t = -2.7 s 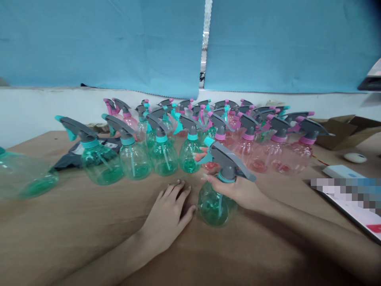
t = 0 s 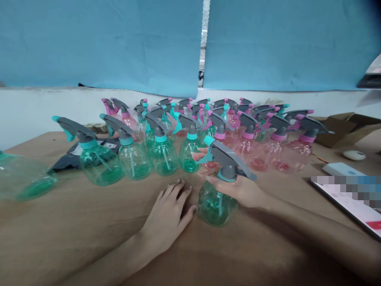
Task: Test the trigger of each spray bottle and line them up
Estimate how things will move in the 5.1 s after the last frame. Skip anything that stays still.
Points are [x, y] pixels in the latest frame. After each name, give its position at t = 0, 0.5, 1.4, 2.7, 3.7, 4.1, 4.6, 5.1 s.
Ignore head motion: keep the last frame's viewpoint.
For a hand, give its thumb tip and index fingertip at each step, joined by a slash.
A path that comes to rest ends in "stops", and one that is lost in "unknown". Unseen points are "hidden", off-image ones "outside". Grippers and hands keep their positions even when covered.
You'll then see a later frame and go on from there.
right hand: [207, 180]/[198, 179] [207, 179]/[200, 181] [207, 178]/[200, 181] [210, 179]/[201, 172] [206, 176]/[203, 181] stops

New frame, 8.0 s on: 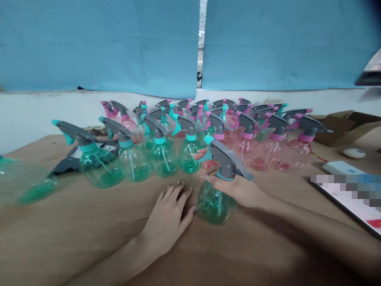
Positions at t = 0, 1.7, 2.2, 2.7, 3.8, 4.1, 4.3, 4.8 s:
green spray bottle with grey trigger head: [218, 192] [219, 192] [203, 194] [188, 196] [43, 189] [52, 181] [57, 177] [63, 170]
green spray bottle with grey trigger head: [95, 158] [95, 158] [95, 158] [95, 158] [95, 158] [94, 167] [94, 167] [89, 179]
left hand: [193, 207]/[192, 190] [193, 208]/[192, 190] [193, 208]/[195, 191] [182, 226]/[175, 192] [40, 201]/[18, 180] [52, 189]/[30, 171] [57, 186]/[36, 169] [41, 194]/[20, 174]
right hand: [207, 177]/[200, 182] [206, 175]/[197, 171] unknown

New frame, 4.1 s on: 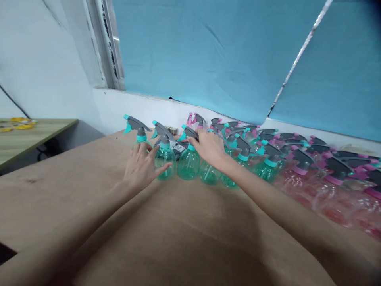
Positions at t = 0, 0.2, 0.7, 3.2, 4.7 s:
green spray bottle with grey trigger head: [164, 156] [166, 154] [170, 148] stops
green spray bottle with grey trigger head: [189, 156] [189, 156] [190, 164] hidden [323, 225]
left hand: [171, 162]/[161, 146] [172, 161]/[162, 146] [175, 164]/[165, 147] [294, 247]/[287, 212] [285, 236]/[283, 215]

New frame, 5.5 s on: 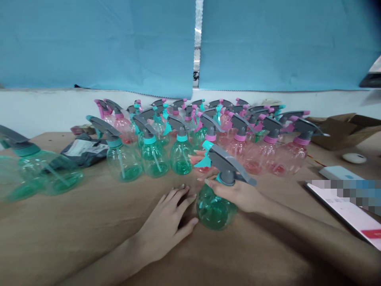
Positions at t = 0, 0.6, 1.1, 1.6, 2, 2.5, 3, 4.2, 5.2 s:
right hand: [207, 181]/[197, 183] [207, 182]/[198, 185] [211, 183]/[203, 174] [207, 183]/[199, 188] [208, 182]/[198, 185] [206, 183]/[196, 182] [206, 182]/[198, 184] [208, 182]/[198, 178] [208, 180]/[201, 183]

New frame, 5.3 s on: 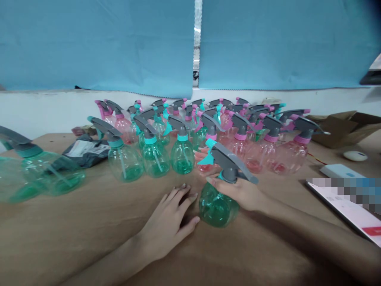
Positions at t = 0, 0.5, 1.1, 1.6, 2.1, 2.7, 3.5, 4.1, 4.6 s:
right hand: [209, 179]/[203, 183] [209, 179]/[206, 183] [210, 179]/[208, 185] [210, 179]/[209, 185] [209, 178]/[210, 186] [214, 181]/[211, 184] [208, 178]/[198, 178] [207, 177]/[197, 171] unknown

